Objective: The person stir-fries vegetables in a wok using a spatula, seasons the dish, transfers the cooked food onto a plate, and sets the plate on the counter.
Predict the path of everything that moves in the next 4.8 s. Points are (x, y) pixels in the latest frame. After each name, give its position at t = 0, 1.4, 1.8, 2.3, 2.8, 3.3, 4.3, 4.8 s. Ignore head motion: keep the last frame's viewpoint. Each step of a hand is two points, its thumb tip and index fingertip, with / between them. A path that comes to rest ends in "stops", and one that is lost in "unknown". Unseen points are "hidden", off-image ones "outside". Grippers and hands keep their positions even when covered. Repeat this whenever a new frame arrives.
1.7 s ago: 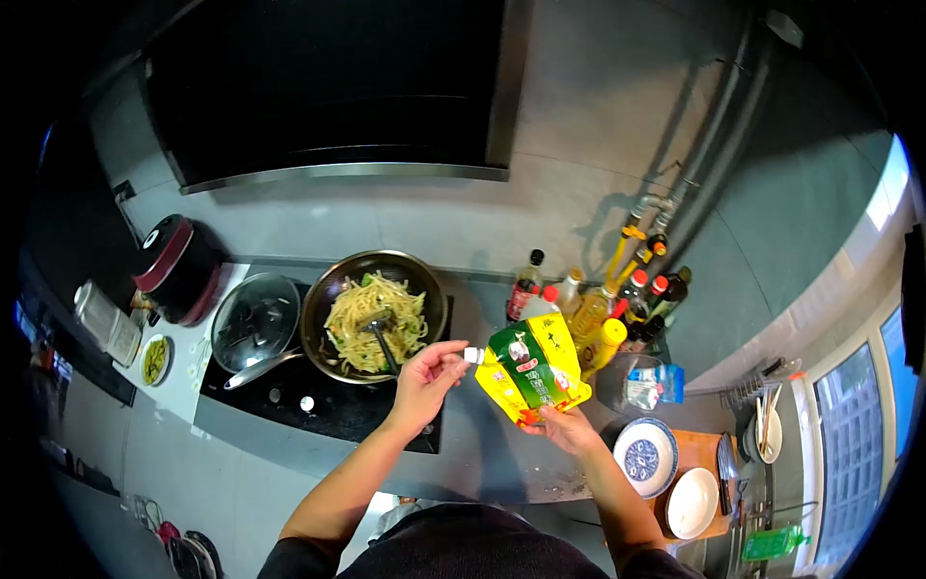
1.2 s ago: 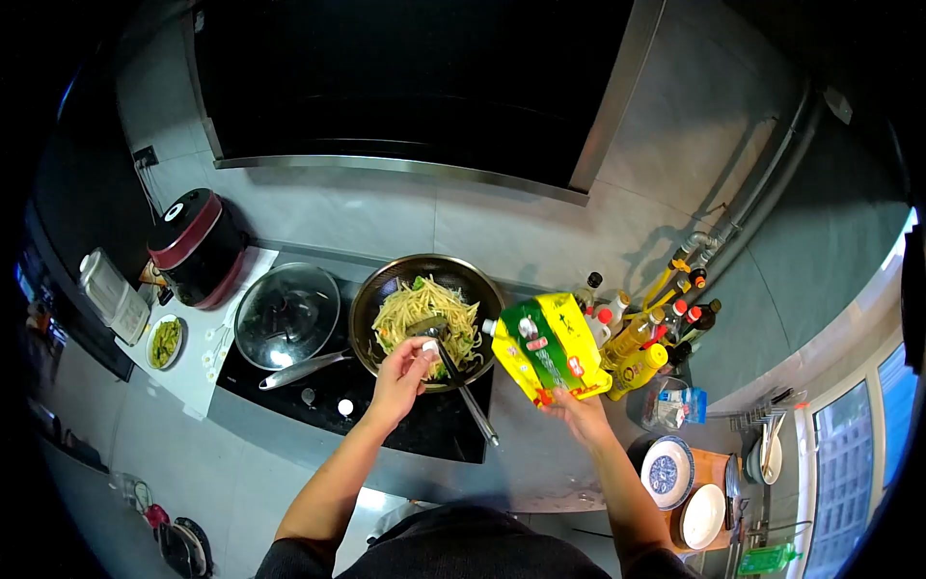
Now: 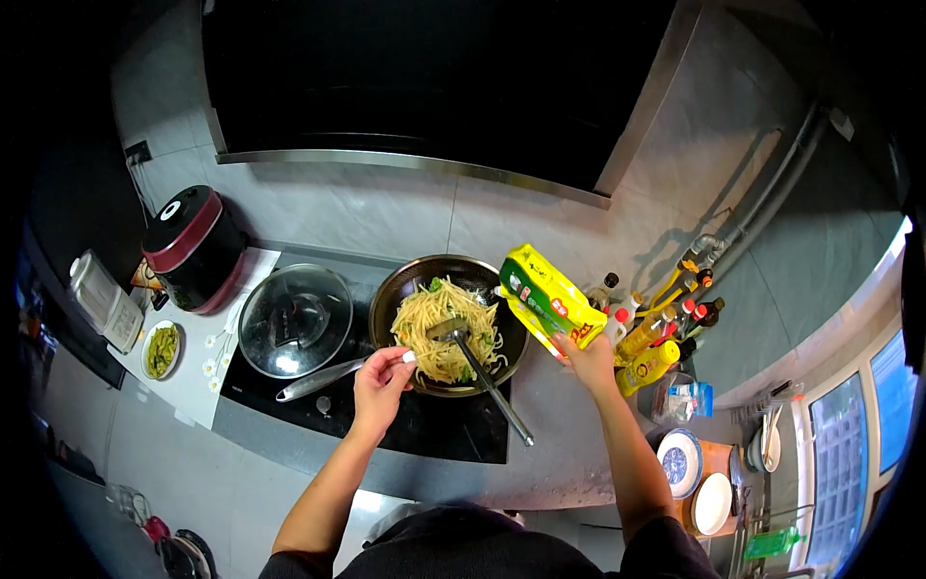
yellow and green seasoning pouch: (551, 301) (567, 347) (602, 385) (664, 418) (687, 438) (706, 440) (719, 394) (727, 396)
small white cap: (409, 356) (438, 354) (556, 363) (627, 397) (675, 413) (700, 396) (735, 367) (745, 372)
blue and white plastic bag: (690, 400) (690, 400) (690, 400) (690, 400) (690, 400) (690, 400) (679, 388) (683, 381)
left hand: (411, 364)/(408, 352) (445, 363)/(443, 348) (566, 364)/(566, 362) (637, 408)/(638, 388) (689, 420)/(688, 422) (702, 413)/(705, 396) (682, 406)/(679, 386) (697, 391)/(695, 383)
right hand: (558, 336)/(563, 333) (573, 380)/(572, 368) (610, 420)/(601, 405) (667, 450)/(661, 434) (693, 465)/(690, 453) (709, 457)/(704, 460) (713, 406)/(707, 411) (719, 411)/(713, 412)

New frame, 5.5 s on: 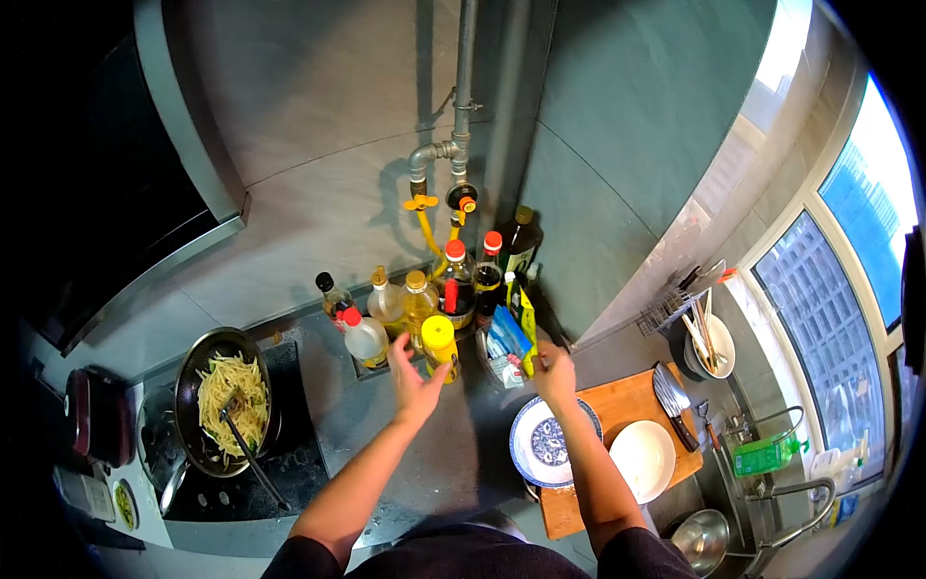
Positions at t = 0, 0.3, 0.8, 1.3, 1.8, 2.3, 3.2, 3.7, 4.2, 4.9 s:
yellow squeeze bottle: (440, 349) (439, 353) (389, 405) (339, 421) (296, 407) (226, 413) (261, 411) (360, 420) (426, 417) (442, 366)
left hand: (448, 366)/(410, 337) (452, 354)/(429, 326) (363, 412)/(341, 389) (273, 449)/(263, 427) (205, 421)/(210, 406) (210, 441)/(192, 405) (241, 460)/(200, 411) (276, 434)/(277, 404) (387, 445)/(364, 403) (453, 374)/(442, 328)
right hand: (539, 358)/(541, 347) (463, 399)/(480, 358) (404, 423)/(396, 382) (381, 403)/(353, 397) (301, 417)/(297, 392) (205, 445)/(204, 412) (255, 427)/(258, 396) (383, 423)/(378, 407) (457, 413)/(443, 409) (464, 367)/(439, 386)

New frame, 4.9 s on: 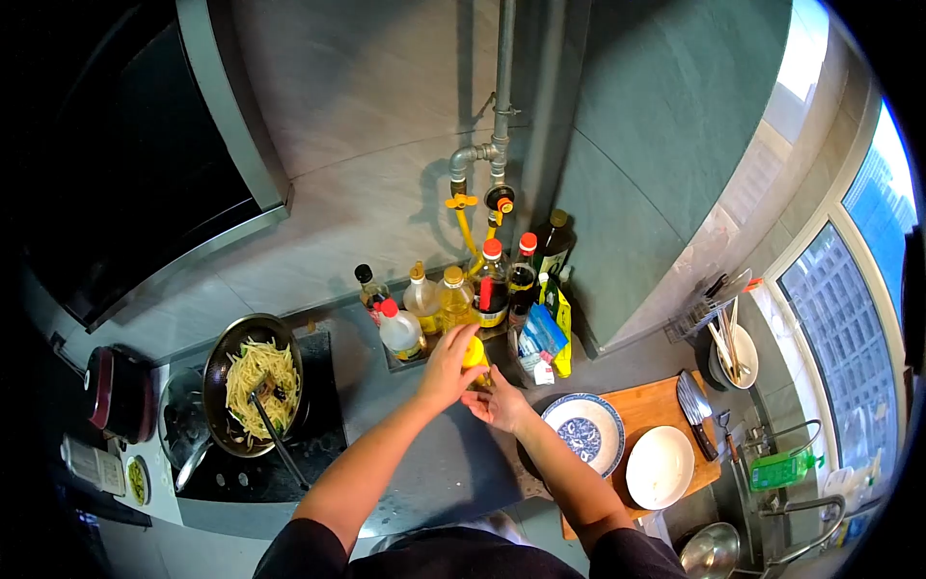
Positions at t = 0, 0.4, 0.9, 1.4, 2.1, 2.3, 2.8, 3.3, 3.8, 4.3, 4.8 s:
metal spatula with dark handle: (276, 439) (276, 439) (265, 426) (250, 445) (240, 413) (246, 401) (269, 385) (242, 366) (230, 427) (242, 434) (247, 387)
shredded potato and green pepper stir-fry: (262, 388) (262, 388) (262, 388) (247, 396) (238, 394) (246, 387) (260, 380) (262, 392) (246, 414) (249, 402) (244, 389)
left hand: (485, 368)/(477, 323) (459, 378)/(446, 327) (207, 456)/(191, 430) (199, 472)/(182, 448) (197, 467)/(187, 452) (197, 466)/(189, 459) stops
right hand: (495, 363)/(469, 380) (462, 402)/(453, 404) (277, 484)/(264, 438) (247, 485)/(245, 463) (227, 438)/(228, 430) (236, 424)/(236, 416) (263, 412)/(278, 414) (235, 384)/(245, 377) (221, 448)/(215, 433) (234, 451)/(228, 436) (239, 412)/(247, 409)

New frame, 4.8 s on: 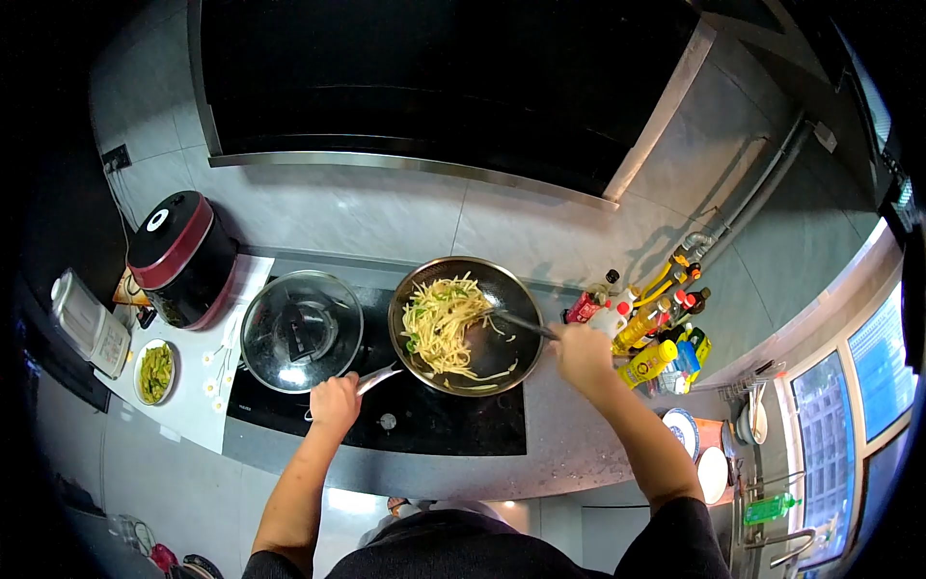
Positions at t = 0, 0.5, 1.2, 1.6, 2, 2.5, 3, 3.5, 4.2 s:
metal spatula with dark handle: (522, 324) (507, 327) (505, 341) (524, 331) (537, 309) (478, 333) (534, 353) (527, 361) (549, 329)
shredded potato and green pepper stir-fry: (444, 324) (436, 325) (445, 319) (453, 328) (447, 333) (459, 347) (465, 339) (459, 329) (449, 314)
right hand: (557, 344)/(561, 343) (542, 350)/(549, 350) (529, 358)/(534, 372) (543, 339)/(554, 346) (563, 326)/(569, 327) (539, 341)/(519, 325) (577, 370)/(563, 359) (564, 371)/(553, 355) (576, 331)/(584, 332)

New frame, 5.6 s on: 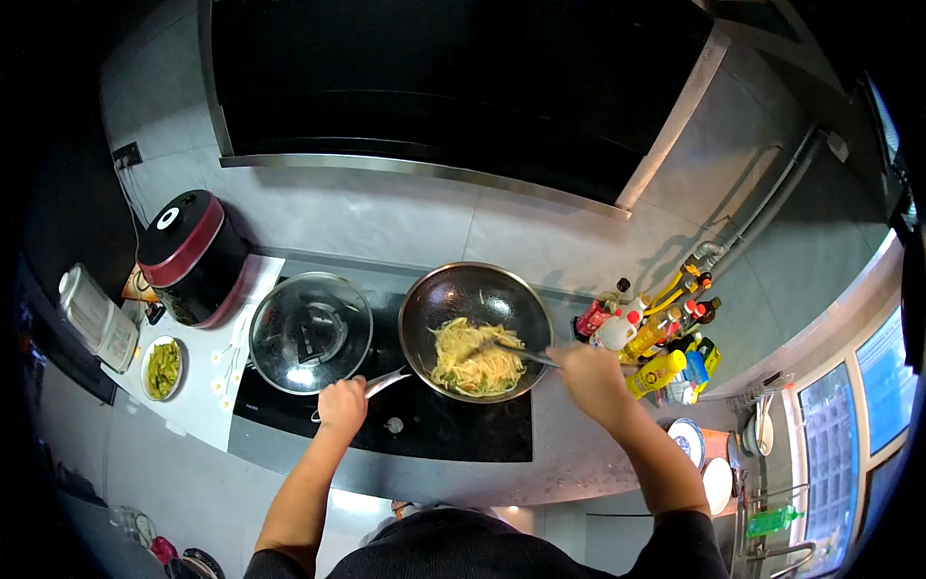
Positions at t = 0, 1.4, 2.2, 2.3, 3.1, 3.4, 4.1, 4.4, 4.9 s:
metal spatula with dark handle: (525, 355) (525, 334) (488, 332) (505, 345) (519, 345) (528, 335) (552, 325) (496, 303) (517, 350)
shredded potato and green pepper stir-fry: (476, 358) (447, 330) (464, 359) (473, 360) (467, 338) (460, 329) (456, 340) (454, 342) (479, 360)
right hand: (571, 368)/(556, 352) (555, 356)/(561, 348) (541, 333)/(521, 323) (570, 347)/(547, 337) (565, 360)/(553, 349) (566, 346)/(557, 340) (585, 340)/(592, 341) (531, 314)/(531, 306) (587, 356)/(563, 345)

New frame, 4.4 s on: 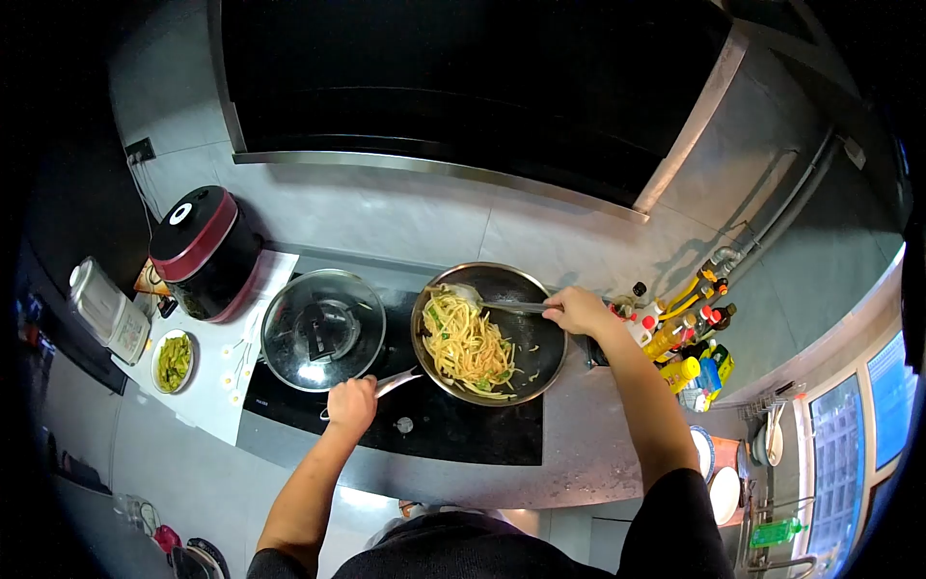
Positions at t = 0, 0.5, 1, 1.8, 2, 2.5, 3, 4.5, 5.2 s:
metal spatula with dark handle: (511, 305) (531, 355) (563, 389) (525, 383) (506, 349) (554, 332) (543, 343) (524, 354) (528, 358)
shredded potato and green pepper stir-fry: (467, 343) (491, 364) (485, 351) (481, 343) (479, 340) (474, 325) (467, 326) (495, 363) (492, 351)
right hand: (545, 317)/(546, 309) (601, 363)/(577, 351) (616, 398)/(597, 380) (566, 394)/(556, 379) (542, 375)/(534, 359) (602, 355)/(595, 349) (570, 371)/(576, 365) (602, 355)/(571, 345) (585, 384)/(561, 364)

